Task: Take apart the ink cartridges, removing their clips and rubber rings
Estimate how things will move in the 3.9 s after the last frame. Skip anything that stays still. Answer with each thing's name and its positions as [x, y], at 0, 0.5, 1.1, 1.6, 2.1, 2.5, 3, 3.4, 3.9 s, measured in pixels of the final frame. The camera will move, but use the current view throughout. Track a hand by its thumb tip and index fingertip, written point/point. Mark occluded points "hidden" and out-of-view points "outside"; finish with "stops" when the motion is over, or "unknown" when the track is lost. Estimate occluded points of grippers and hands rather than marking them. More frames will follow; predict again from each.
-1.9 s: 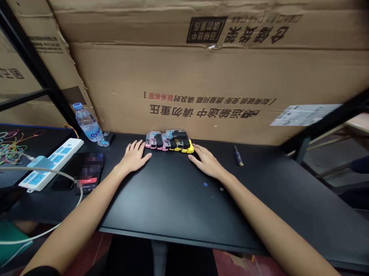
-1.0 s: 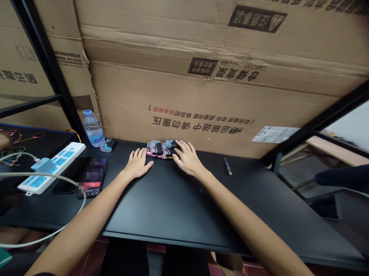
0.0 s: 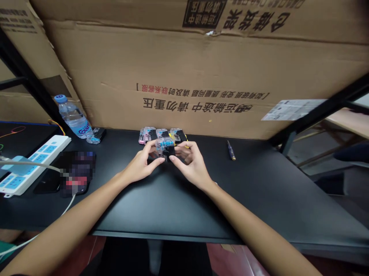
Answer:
clear ink cartridge with blue insides: [164, 144] [163, 151] [158, 158] [155, 155] [154, 155] [155, 157] [157, 161] stops
black cartridge clip: [170, 152] [176, 154] [172, 162] [168, 161] [168, 161] [169, 160] [171, 164] [170, 168] [171, 169]
purple screwdriver: [231, 150] [231, 150] [231, 150] [212, 153] [199, 155] [191, 155] [184, 161] stops
left hand: [164, 159]/[162, 141] [157, 151]/[161, 146] [165, 164]/[162, 160] [162, 163]/[158, 156] [161, 163]/[159, 155] [166, 165]/[163, 154] [170, 171]/[168, 160] [168, 173]/[168, 163] [170, 174]/[169, 164]
right hand: [170, 157]/[178, 148] [175, 149]/[176, 145] [200, 137]/[196, 139] [221, 149]/[228, 143] [201, 152]/[194, 149] [192, 158]/[185, 155] [185, 164]/[183, 161] [186, 164]/[184, 160] [184, 144]/[177, 156]

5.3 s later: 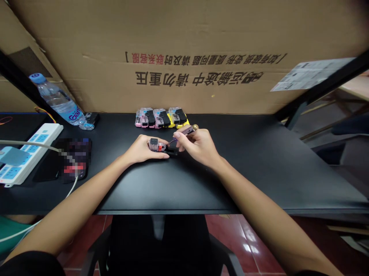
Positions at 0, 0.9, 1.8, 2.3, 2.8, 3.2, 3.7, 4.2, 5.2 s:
clear ink cartridge with blue insides: [156, 145] [156, 145] [154, 143] [153, 142] [152, 141] stops
black cartridge clip: [172, 151] [171, 151] [170, 149] [166, 147] [166, 146] [167, 144] [165, 141] stops
left hand: [169, 157]/[168, 146] [168, 157]/[167, 146] [167, 155]/[166, 143] [165, 152]/[164, 141] [165, 152]/[163, 140] [165, 151]/[163, 140] [164, 147]/[161, 136] stops
right hand: [174, 132]/[178, 143] [173, 133]/[176, 143] [178, 123]/[176, 133] [170, 131]/[175, 137] [170, 132]/[172, 138] [170, 132]/[173, 140] [172, 132]/[176, 141] stops

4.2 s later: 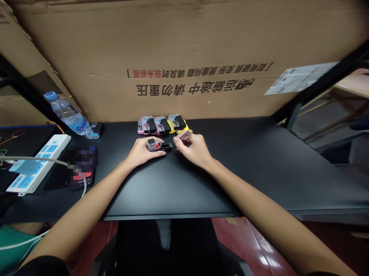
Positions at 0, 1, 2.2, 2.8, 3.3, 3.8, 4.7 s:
clear ink cartridge with blue insides: [153, 145] [153, 146] [139, 133] [139, 132] [139, 133] [142, 134] [149, 141]
black cartridge clip: [167, 146] [166, 147] [156, 135] [156, 135] [157, 135] [158, 137] [163, 146]
purple screwdriver: [183, 136] [183, 136] [175, 145] [179, 139] [184, 136] [195, 129] [199, 127]
small black rubber ring: hidden hidden [160, 156] [167, 148] [172, 147] [184, 140] [188, 140]
left hand: [166, 153]/[163, 144] [164, 154]/[164, 144] [153, 132]/[149, 130] [151, 131]/[142, 123] [153, 133]/[143, 124] [155, 135]/[149, 130] [161, 144]/[156, 143]
right hand: [174, 138]/[177, 146] [175, 138]/[179, 146] [166, 145]/[167, 151] [170, 140]/[170, 143] [174, 136]/[178, 144] [188, 127]/[190, 136] [195, 127]/[195, 133]

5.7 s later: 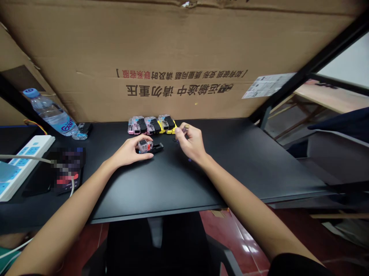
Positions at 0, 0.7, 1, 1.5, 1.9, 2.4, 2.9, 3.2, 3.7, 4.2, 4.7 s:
clear ink cartridge with blue insides: [145, 146] [147, 147] [147, 148] [148, 152] [148, 152] [147, 150] [145, 155] [133, 152] [118, 135] [114, 135] [114, 135]
black cartridge clip: [157, 147] [155, 152] [154, 153] [159, 154] [159, 154] [159, 154] [192, 130] [189, 130] [187, 129] hidden hidden
purple screwdriver: [183, 132] [166, 149] [165, 150] [169, 148] [168, 151] [172, 148] [201, 126] [201, 124] [196, 125] [188, 128] [185, 130]
left hand: [153, 155]/[152, 143] [148, 155]/[149, 149] [148, 156]/[149, 149] [151, 157]/[150, 153] [151, 158]/[151, 154] [150, 155]/[151, 147] [150, 152]/[152, 143] [134, 149]/[138, 150] [120, 136]/[123, 133] [136, 140]/[139, 137] [137, 142]/[140, 132]
right hand: [176, 127]/[180, 139] [158, 154]/[156, 152] [158, 155]/[155, 155] [159, 154]/[159, 153] [159, 154]/[162, 158] [162, 151]/[168, 156] [195, 127]/[199, 132] [194, 124]/[195, 129] [190, 125]/[193, 131] [183, 129]/[183, 132] [181, 132]/[179, 135]

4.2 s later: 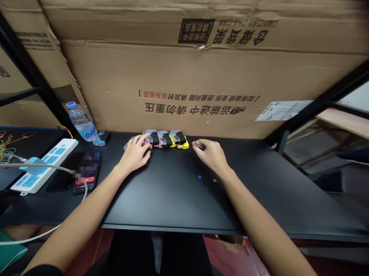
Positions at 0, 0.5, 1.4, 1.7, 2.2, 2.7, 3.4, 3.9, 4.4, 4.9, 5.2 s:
purple screwdriver: [200, 145] [197, 147] [181, 163] [181, 161] [182, 162] [189, 158] [188, 163] [189, 161] [188, 158] [189, 162] [190, 159]
clear ink cartridge with black clip: [150, 136] [150, 134] [166, 161] [159, 160] [159, 163] [160, 164] [160, 163] [162, 166] stops
left hand: [149, 151]/[151, 148] [149, 153]/[153, 144] [165, 164]/[169, 157] [156, 159]/[157, 155] [166, 173]/[164, 163] [167, 176]/[166, 166] [168, 176]/[167, 166] [169, 180]/[169, 169] stops
right hand: [195, 145]/[194, 149] [192, 148]/[190, 151] [169, 163]/[166, 157] [171, 166]/[172, 162] [169, 167]/[169, 161] [177, 150]/[172, 161] [172, 163]/[166, 164] [175, 164]/[169, 168] [176, 163]/[171, 168] stops

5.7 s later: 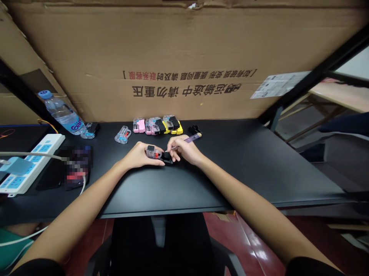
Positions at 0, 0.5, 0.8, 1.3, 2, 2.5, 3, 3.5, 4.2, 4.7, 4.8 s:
purple screwdriver: [187, 141] [183, 145] [182, 144] [181, 145] [183, 153] [185, 148] [186, 143] [178, 140] [185, 137] [172, 146] [171, 148]
clear ink cartridge with black clip: [157, 153] [154, 151] [154, 151] [155, 150] [154, 147] [152, 145] stops
left hand: [164, 165]/[163, 154] [163, 163]/[162, 152] [164, 163]/[162, 153] [164, 162]/[162, 154] [163, 156]/[161, 148] [160, 153]/[157, 143] [158, 149]/[156, 143] [157, 150]/[156, 144] [157, 151]/[156, 145] [155, 149]/[154, 144] [155, 148]/[155, 144]
right hand: [171, 145]/[169, 150] [160, 143]/[164, 156] [160, 144]/[164, 157] [160, 144]/[162, 157] [164, 143]/[166, 157] [168, 139]/[168, 150] [175, 134]/[169, 142] [169, 141]/[166, 140] [186, 132]/[182, 138] [173, 130]/[174, 143] [170, 134]/[172, 146]

